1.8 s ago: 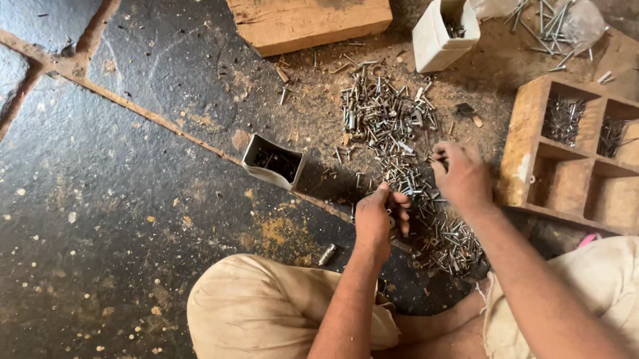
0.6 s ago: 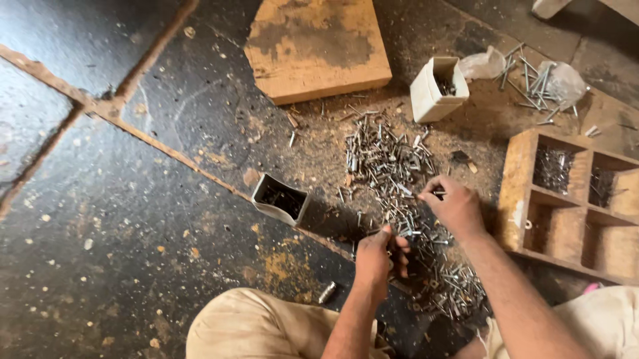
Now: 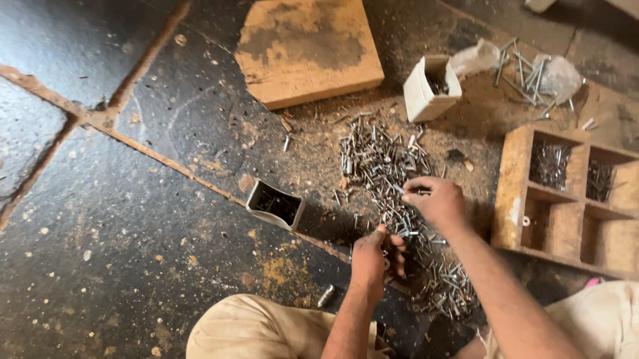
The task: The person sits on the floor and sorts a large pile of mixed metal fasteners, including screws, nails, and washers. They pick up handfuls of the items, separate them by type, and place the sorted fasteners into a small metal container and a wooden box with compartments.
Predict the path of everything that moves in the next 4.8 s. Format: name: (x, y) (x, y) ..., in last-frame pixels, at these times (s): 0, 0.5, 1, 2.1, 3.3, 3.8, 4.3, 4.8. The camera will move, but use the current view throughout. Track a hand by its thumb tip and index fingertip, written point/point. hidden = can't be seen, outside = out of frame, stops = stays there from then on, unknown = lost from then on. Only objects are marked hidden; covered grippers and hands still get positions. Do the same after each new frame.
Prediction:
handful of screws and nails: (389, 255) (392, 255) (390, 262) (395, 264) (385, 253) (378, 250) (374, 242) (406, 263)
left hand: (379, 225)/(397, 243) (380, 226)/(396, 241) (382, 227)/(394, 234) (387, 233)/(407, 248) (370, 223)/(386, 238) (356, 222)/(375, 234) (353, 215)/(371, 228) (401, 235)/(415, 253)
right hand: (406, 200)/(408, 191) (402, 232)/(404, 227) (393, 241)/(392, 237) (418, 198)/(431, 180) (400, 215)/(388, 195) (414, 213)/(384, 191) (436, 240)/(426, 214) (416, 223)/(418, 208)

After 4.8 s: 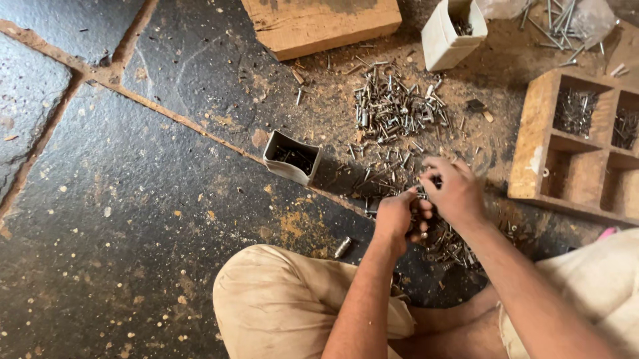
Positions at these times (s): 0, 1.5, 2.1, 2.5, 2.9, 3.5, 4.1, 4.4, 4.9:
handful of screws and nails: (415, 216) (470, 259) (474, 240) (466, 244) (453, 247) (428, 229) (402, 211) stops
left hand: (410, 189)/(424, 206) (468, 214)/(477, 253) (469, 205)/(475, 234) (467, 215)/(472, 244) (452, 215)/(456, 241) (383, 190)/(407, 213) (389, 181)/(401, 193) (385, 180)/(397, 197) (389, 187)/(407, 194)
right hand: (426, 178)/(428, 162) (382, 146)/(387, 124) (433, 169)/(437, 156) (445, 165)/(448, 153) (414, 160)/(411, 150) (401, 184)/(404, 166) (463, 164)/(469, 150) (438, 170)/(442, 152) (430, 178)/(435, 162)

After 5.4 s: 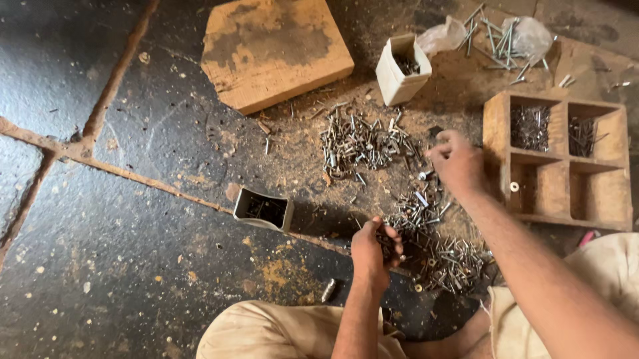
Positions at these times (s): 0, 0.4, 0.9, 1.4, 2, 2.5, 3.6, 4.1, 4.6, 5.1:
handful of screws and nails: (384, 244) (386, 242) (381, 245) (378, 247) (392, 244) (390, 248) (396, 250) (402, 251) (395, 254) (375, 241)
small square metal plate: (395, 150) (395, 150) (395, 150) (395, 150) (416, 231) stops
left hand: (374, 219)/(389, 233) (373, 218)/(389, 232) (367, 219)/(382, 231) (365, 220)/(378, 231) (379, 220)/(398, 228) (384, 224)/(392, 231) (385, 227)/(397, 237) (396, 231)/(408, 242) (398, 235)/(413, 222) (363, 215)/(372, 224)
right hand: (436, 153)/(443, 139) (385, 158)/(391, 117) (414, 226)/(384, 201) (420, 219)/(426, 196) (424, 220)/(432, 192) (406, 190)/(414, 168) (445, 196)/(448, 180) (439, 209)/(441, 188) (447, 195)/(448, 180) (421, 201)/(417, 191)

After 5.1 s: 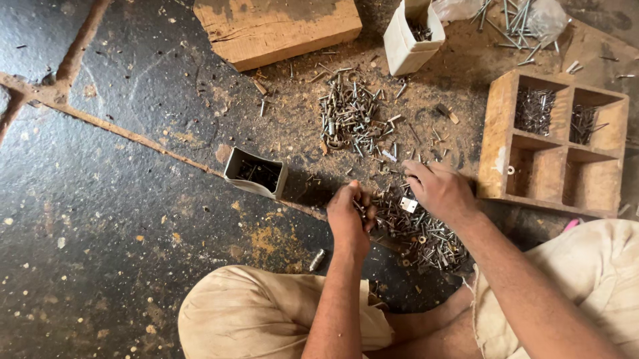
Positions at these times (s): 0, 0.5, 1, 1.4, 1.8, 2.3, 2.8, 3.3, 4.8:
handful of screws and nails: (362, 211) (399, 225) (392, 224) (387, 224) (382, 224) (369, 214) (367, 215) (364, 212) (316, 178)
left hand: (352, 185)/(360, 194) (401, 197)/(412, 213) (413, 219)/(410, 231) (412, 225)/(414, 238) (378, 201)/(388, 210) (360, 194)/(372, 197) (359, 196)/(371, 198) (355, 194)/(368, 197) (306, 148)/(314, 167)
right hand: (411, 175)/(408, 164) (422, 189)/(430, 173) (438, 217)/(448, 205) (419, 234)/(422, 208) (416, 194)/(424, 177) (391, 168)/(391, 161) (370, 151)/(370, 136) (365, 152)/(371, 136) (400, 127)/(391, 106)

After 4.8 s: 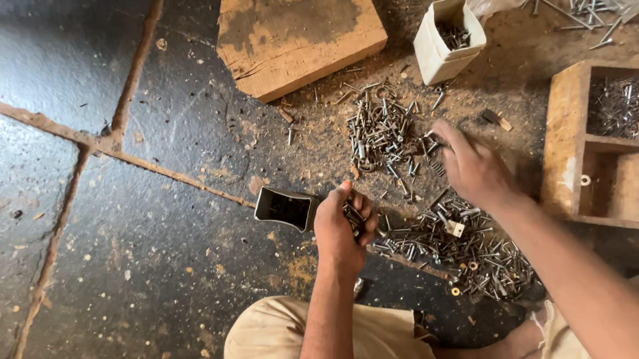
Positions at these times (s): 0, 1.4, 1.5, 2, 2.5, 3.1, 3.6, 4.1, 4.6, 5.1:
handful of screws and nails: (353, 217) (349, 219) (349, 217) (355, 219) (381, 226) (353, 219) (369, 225) (361, 224) (376, 226) (379, 230)
small square metal plate: (454, 228) (459, 235) (487, 206) stops
left hand: (342, 186)/(352, 205) (338, 191)/(348, 205) (338, 188)/(350, 205) (345, 193)/(355, 204) (376, 196)/(386, 215) (346, 191)/(353, 205) (358, 193)/(373, 205) (349, 196)/(359, 208) (365, 199)/(375, 212) (366, 206)/(375, 212)
right hand: (450, 147)/(438, 124) (402, 184)/(398, 157) (387, 209)/(378, 176) (411, 187)/(410, 170) (414, 212)/(417, 182) (401, 194)/(390, 190) (379, 179)/(382, 158) (361, 176)/(354, 165) (356, 188)/(350, 160) (356, 193)/(352, 165)

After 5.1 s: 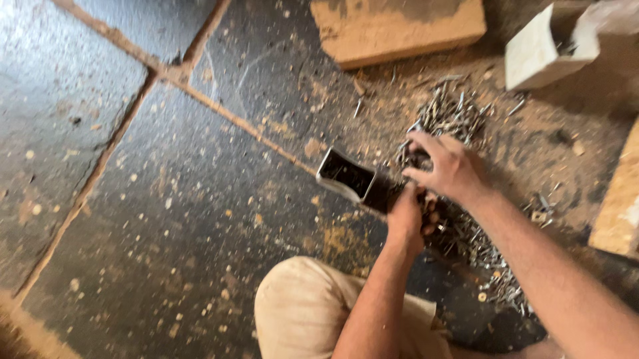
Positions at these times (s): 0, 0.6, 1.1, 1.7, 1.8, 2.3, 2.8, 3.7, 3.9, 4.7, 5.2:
handful of screws and nails: (425, 211) (428, 210) (434, 220) (433, 214) (433, 215) (439, 214) (476, 241) (472, 236) (476, 242) (457, 219) (457, 221)
short silver metal sleeve: (417, 130) (417, 130) (417, 130) (417, 130) (417, 130) (417, 130) (417, 130) (417, 130) (417, 130) (434, 131) (365, 116)
left hand: (417, 185)/(426, 193) (422, 180)/(431, 191) (427, 183)/(438, 188) (424, 186)/(436, 195) (423, 185)/(434, 193) (429, 186)/(447, 189) (483, 215)/(489, 236) (471, 209)/(489, 226) (476, 214)/(491, 227) (450, 192)/(465, 204) (455, 197)/(470, 211)
right hand: (408, 171)/(411, 141) (422, 161)/(429, 116) (376, 158)/(360, 146) (389, 154)/(380, 140) (390, 161)/(383, 145) (451, 204)/(439, 177) (416, 164)/(405, 146) (418, 162)/(419, 135) (433, 171)/(427, 149) (428, 146)/(434, 121) (419, 151)/(413, 122)

